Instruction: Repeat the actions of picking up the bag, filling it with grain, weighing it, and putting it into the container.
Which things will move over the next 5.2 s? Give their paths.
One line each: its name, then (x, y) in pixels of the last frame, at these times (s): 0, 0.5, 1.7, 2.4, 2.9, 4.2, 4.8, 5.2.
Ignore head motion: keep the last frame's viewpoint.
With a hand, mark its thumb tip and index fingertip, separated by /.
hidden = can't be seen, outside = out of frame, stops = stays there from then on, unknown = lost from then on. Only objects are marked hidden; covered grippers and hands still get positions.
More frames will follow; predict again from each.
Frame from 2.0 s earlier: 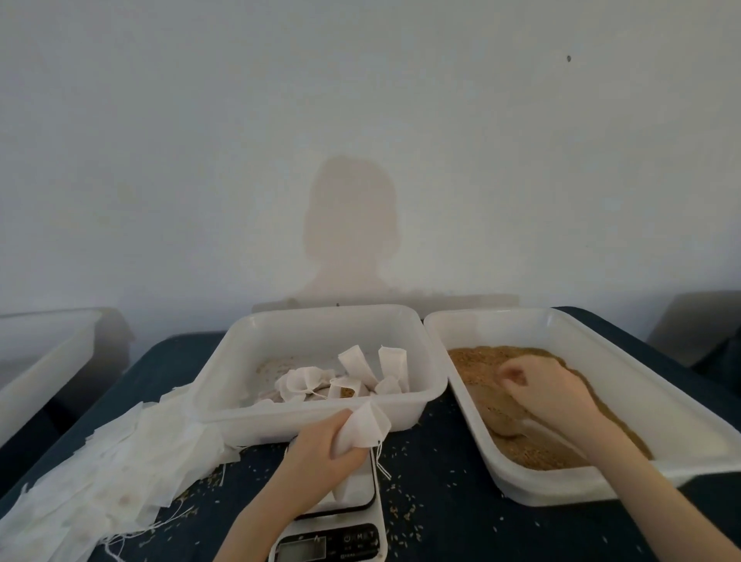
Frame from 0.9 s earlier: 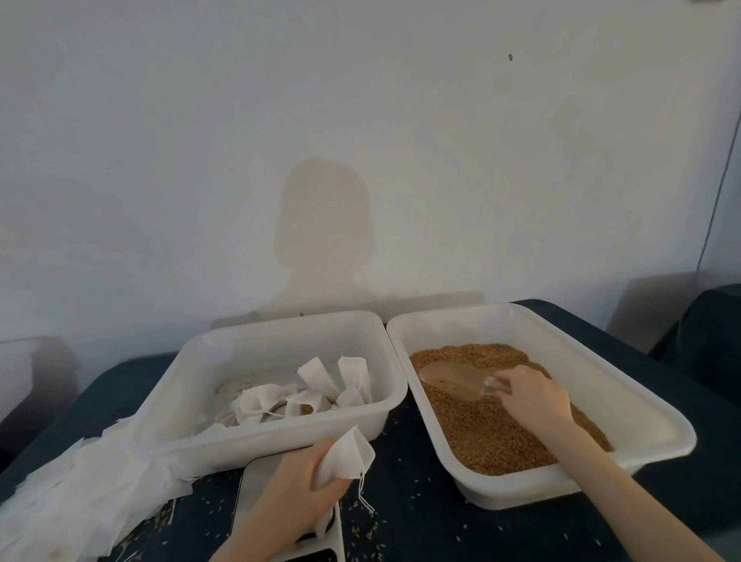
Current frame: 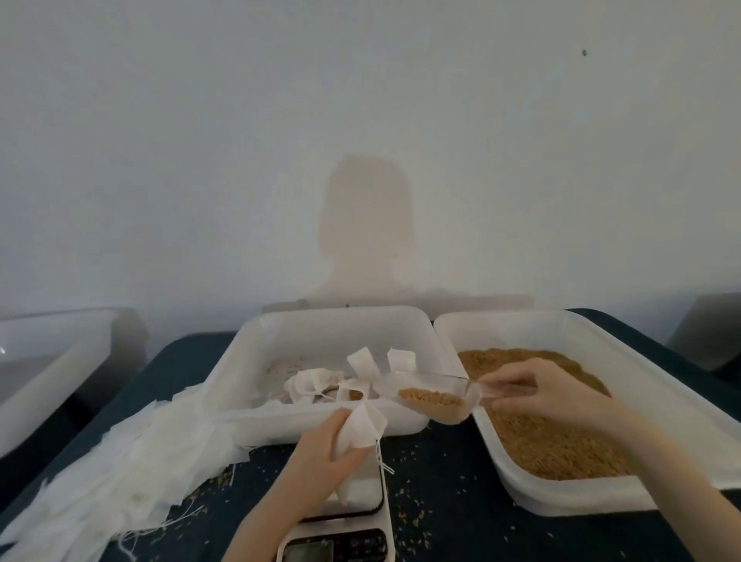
clear plastic scoop: (446, 396) (420, 417) (367, 382) (416, 378) (502, 405) (504, 429) stops
white drawstring filter bag: (358, 437) (346, 437) (347, 456) (335, 426) (326, 455) (316, 456) (315, 454) (332, 441)
left hand: (373, 441)/(373, 419) (366, 446)/(358, 398) (371, 443)/(350, 435) (337, 409)/(334, 401) (328, 460)/(331, 441) (264, 462)/(281, 466) (277, 466)/(281, 459) (374, 469)/(328, 392)
right hand: (484, 404)/(470, 385) (457, 417)/(438, 399) (390, 333)/(369, 353) (458, 381)/(457, 376) (531, 425)/(518, 431) (369, 454)/(372, 465) (310, 424)/(319, 444) (331, 409)/(338, 433)

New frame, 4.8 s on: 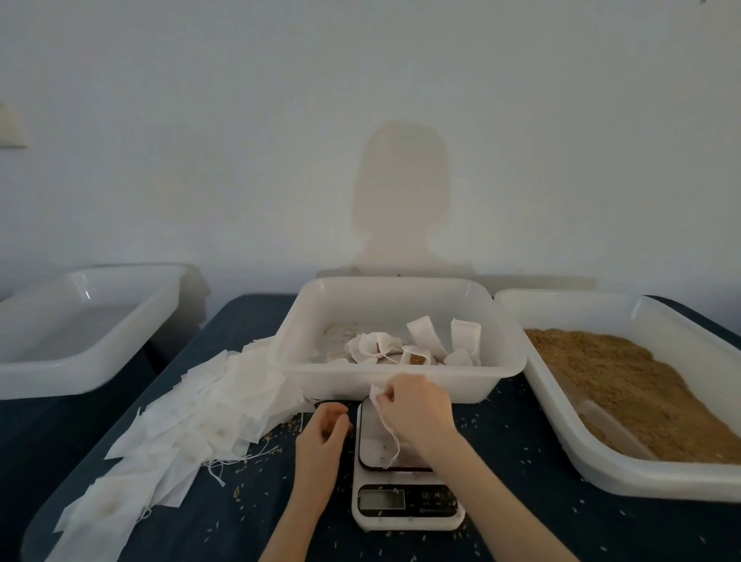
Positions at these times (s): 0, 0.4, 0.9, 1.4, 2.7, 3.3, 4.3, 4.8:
clear plastic scoop: (582, 406) (582, 406) (581, 397) (580, 390) (586, 350) (512, 386) (502, 364) (510, 357)
white drawstring filter bag: (382, 411) (403, 400) (428, 397) (456, 406) (442, 403) (420, 401) (425, 405) (419, 397)
left hand: (347, 418)/(352, 412) (447, 430)/(403, 353) (434, 406)/(430, 378) (457, 414)/(464, 391) (442, 411)/(451, 389) (435, 408)/(436, 382) (449, 403)/(438, 382) (433, 390)/(431, 375)
right hand: (380, 383)/(388, 402) (406, 369)/(415, 392) (500, 344)/(505, 354) (619, 408)/(619, 405) (613, 361)/(619, 369) (586, 399)/(563, 375) (566, 360)/(548, 353) (571, 392)/(554, 366)

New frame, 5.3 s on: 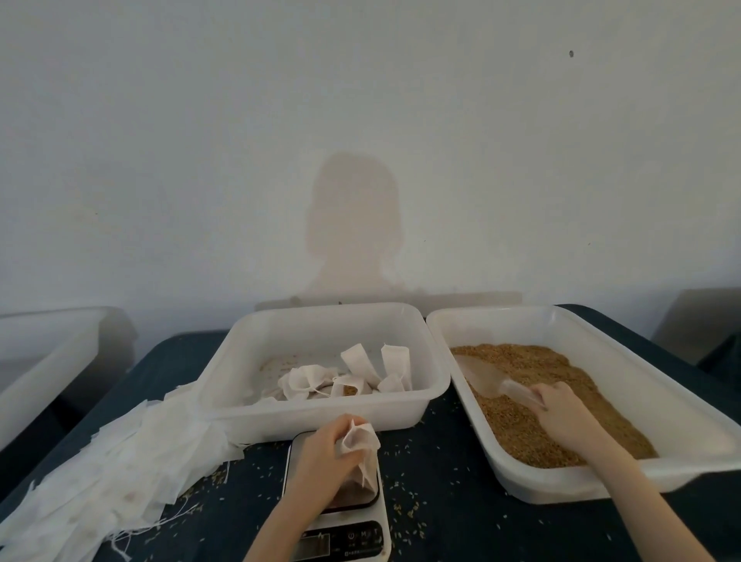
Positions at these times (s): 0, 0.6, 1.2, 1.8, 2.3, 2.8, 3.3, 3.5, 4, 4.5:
clear plastic scoop: (492, 381) (500, 407) stops
white drawstring filter bag: (360, 452) (331, 463) (333, 465) (333, 465) (333, 465) (333, 465) (310, 467) (311, 467) (324, 373) (343, 369)
left hand: (365, 441)/(369, 432) (330, 476)/(316, 424) (250, 474)/(259, 460) (246, 473)/(258, 462) (247, 473)/(260, 461) (247, 473)/(262, 464) (250, 474)/(262, 467) stops
right hand: (533, 402)/(528, 403) (391, 431)/(379, 425) (412, 444)/(397, 448) (409, 449)/(395, 452) (408, 451)/(393, 455) (393, 442)/(386, 433) (291, 469)/(303, 424) (291, 476)/(294, 440) (329, 343)/(319, 345) (340, 377)/(337, 381)

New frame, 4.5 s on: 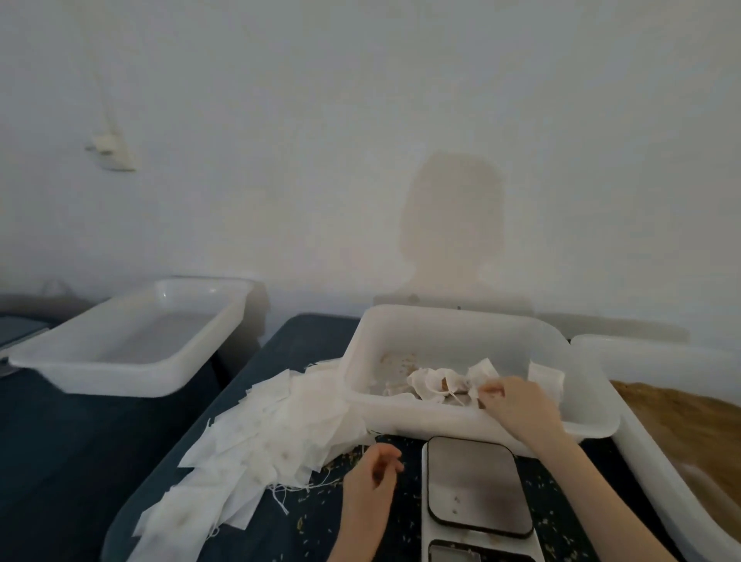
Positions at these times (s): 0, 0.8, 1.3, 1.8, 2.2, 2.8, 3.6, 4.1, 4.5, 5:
white drawstring filter bag: hidden (355, 455) (406, 419) (452, 441) (477, 469) (510, 468) (518, 473) (514, 453) (514, 482) (508, 470)
left hand: (391, 468)/(403, 462) (364, 431)/(368, 435) (374, 423)/(388, 424) (455, 423)/(447, 423) (479, 421)/(493, 438) (493, 424)/(482, 457) (519, 418)/(511, 423) (548, 448)/(544, 411) (537, 507)/(535, 459) (523, 475)/(520, 465)
right hand: (485, 388)/(477, 392) (395, 454)/(379, 452) (435, 435)/(420, 436) (440, 433)/(440, 452) (472, 433)/(460, 441) (519, 439)/(522, 446) (525, 447)/(500, 441) (521, 436)/(519, 446) (528, 464)/(538, 482) (635, 400)/(638, 414)

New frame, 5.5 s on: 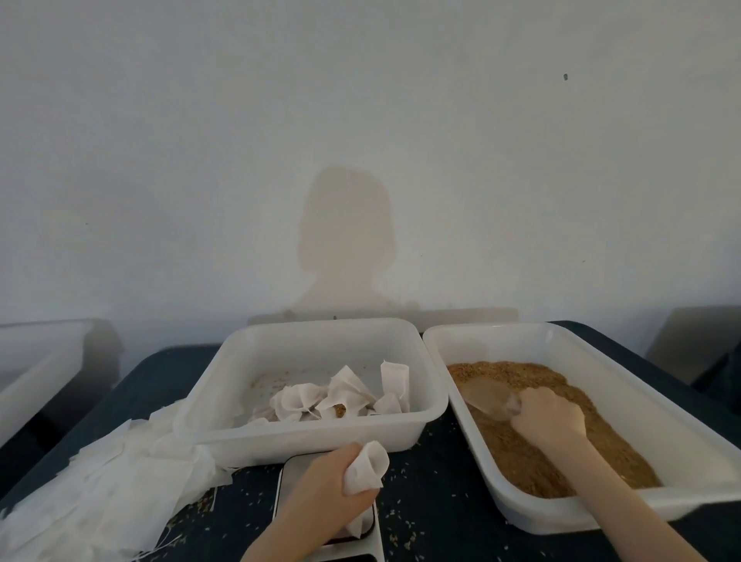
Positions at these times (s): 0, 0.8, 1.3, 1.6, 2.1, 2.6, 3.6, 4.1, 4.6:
clear plastic scoop: (498, 400) (487, 381) (476, 375) (431, 364) (380, 449) (370, 440) (369, 402) (484, 395) hidden
white drawstring filter bag: (362, 481) (363, 478) (348, 471) (320, 459) (309, 471) (323, 477) (326, 445) (343, 477) (331, 480)
left hand: (380, 476)/(379, 475) (375, 471)/(370, 471) (363, 472)/(365, 457) (337, 464)/(336, 441) (330, 484)/(322, 453) (352, 487)/(337, 456) (340, 442)/(327, 427) (333, 466)/(341, 469) (310, 461)/(315, 447)
right hand: (521, 410)/(521, 408) (502, 379)/(505, 393) (491, 374)/(489, 383) (455, 373)/(451, 358) (423, 445)/(404, 428) (401, 409)/(379, 403) (418, 379)/(404, 377) (518, 418)/(508, 419) (452, 388)/(451, 391)

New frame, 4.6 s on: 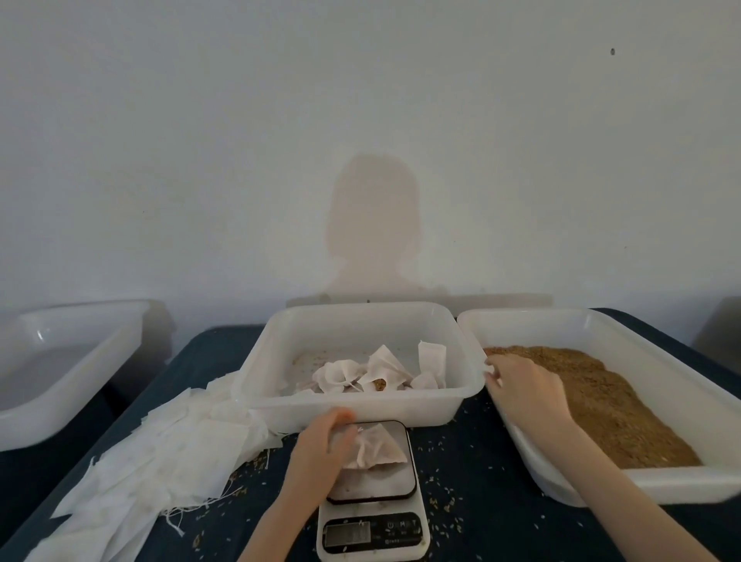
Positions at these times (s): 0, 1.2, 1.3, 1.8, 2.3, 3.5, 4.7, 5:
white drawstring filter bag: (373, 447) (368, 448) (368, 448) (368, 448) (368, 448) (322, 355) (330, 379) (330, 379)
white drawstring filter bag: hidden hidden hidden hidden hidden hidden (230, 438) (230, 458)
left hand: (355, 428)/(360, 416) (302, 452)/(316, 460) (302, 451)/(316, 459) (303, 452)/(316, 459) (306, 451)/(317, 457) (296, 343)/(307, 348) (223, 460)/(230, 461) (229, 439)/(237, 434)
right hand: (490, 366)/(488, 369) (441, 439)/(433, 451) (441, 438)/(433, 449) (442, 438)/(434, 449) (443, 438)/(434, 448) (442, 438)/(433, 448) (442, 439)/(434, 448) (439, 437)/(429, 443)

